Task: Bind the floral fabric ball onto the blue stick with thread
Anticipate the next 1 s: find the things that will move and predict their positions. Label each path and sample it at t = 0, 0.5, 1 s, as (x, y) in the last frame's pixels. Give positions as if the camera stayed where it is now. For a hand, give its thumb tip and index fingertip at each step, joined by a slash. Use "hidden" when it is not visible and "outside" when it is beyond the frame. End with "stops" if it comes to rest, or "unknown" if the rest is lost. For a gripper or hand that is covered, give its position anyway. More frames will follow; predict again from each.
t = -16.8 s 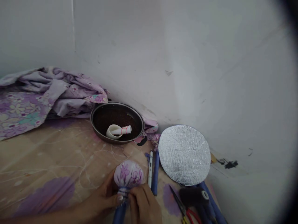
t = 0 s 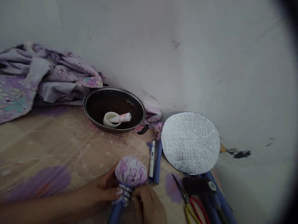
left hand: (121, 194)/(135, 165) (116, 201)/(134, 163) (118, 201)/(130, 162)

